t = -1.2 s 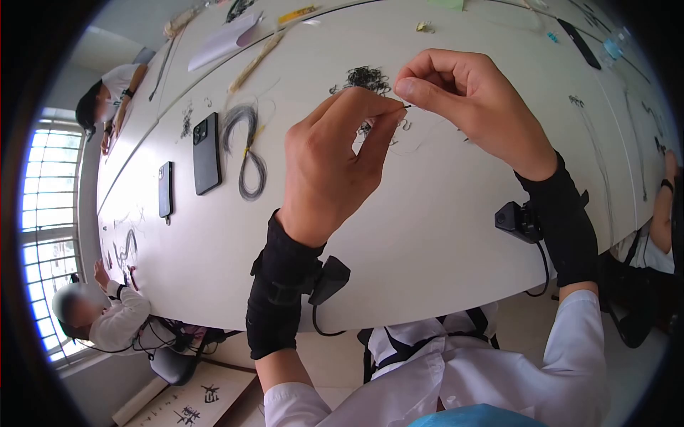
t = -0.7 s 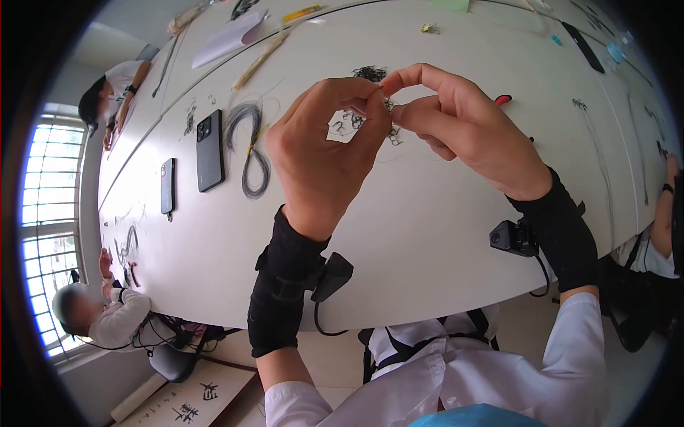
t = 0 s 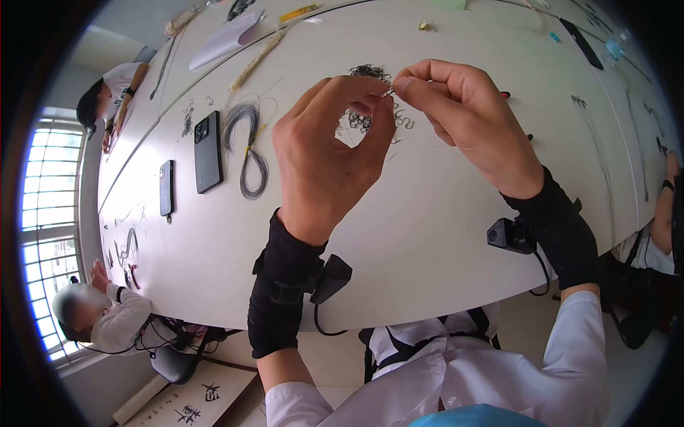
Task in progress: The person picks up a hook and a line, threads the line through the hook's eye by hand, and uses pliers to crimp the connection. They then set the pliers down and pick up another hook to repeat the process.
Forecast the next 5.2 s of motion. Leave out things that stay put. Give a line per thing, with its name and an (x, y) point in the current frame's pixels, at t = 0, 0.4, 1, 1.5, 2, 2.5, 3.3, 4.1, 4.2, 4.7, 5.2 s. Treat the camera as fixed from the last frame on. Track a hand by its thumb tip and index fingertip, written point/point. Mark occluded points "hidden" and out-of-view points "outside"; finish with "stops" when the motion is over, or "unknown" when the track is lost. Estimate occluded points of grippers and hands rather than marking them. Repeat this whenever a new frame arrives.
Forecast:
small black fishing hook: (388, 93) (379, 93) (406, 107) (406, 109) (382, 94) (386, 89) (382, 95) (368, 85) (365, 86) (377, 91) (372, 90)
thin strand of fishing line: (406, 137) (391, 156) (416, 132) (419, 136) hidden hidden (420, 169) (407, 133) (397, 142) (426, 116) (421, 167)
left hand: (383, 103)/(380, 91) (373, 96)/(361, 94) (391, 119)/(388, 110) (394, 119)/(389, 110) (373, 96)/(363, 89) (381, 96)/(378, 83) (371, 86)/(371, 89) (346, 81)/(361, 81) (338, 85)/(356, 82) (365, 90)/(374, 92) (352, 83)/(370, 88)
right hand: (400, 84)/(393, 96) (389, 97)/(387, 102) (405, 83)/(407, 84) (403, 95)/(403, 93) (391, 104)/(385, 100) (398, 88)/(392, 95) (391, 99)/(385, 102) (389, 89)/(381, 109) (378, 115)/(376, 128) (446, 139)/(436, 149) (477, 167)/(465, 154)

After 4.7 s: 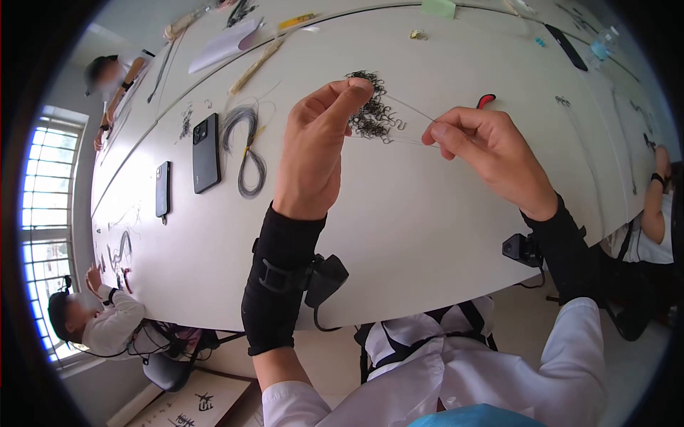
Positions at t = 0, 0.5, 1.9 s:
thin strand of fishing line: (419, 113) (416, 158) (392, 176)
red and black pliers: (482, 108) (482, 108) (431, 113)
right hand: (437, 133)/(429, 144) (466, 161)/(455, 150) (423, 125)/(431, 111)

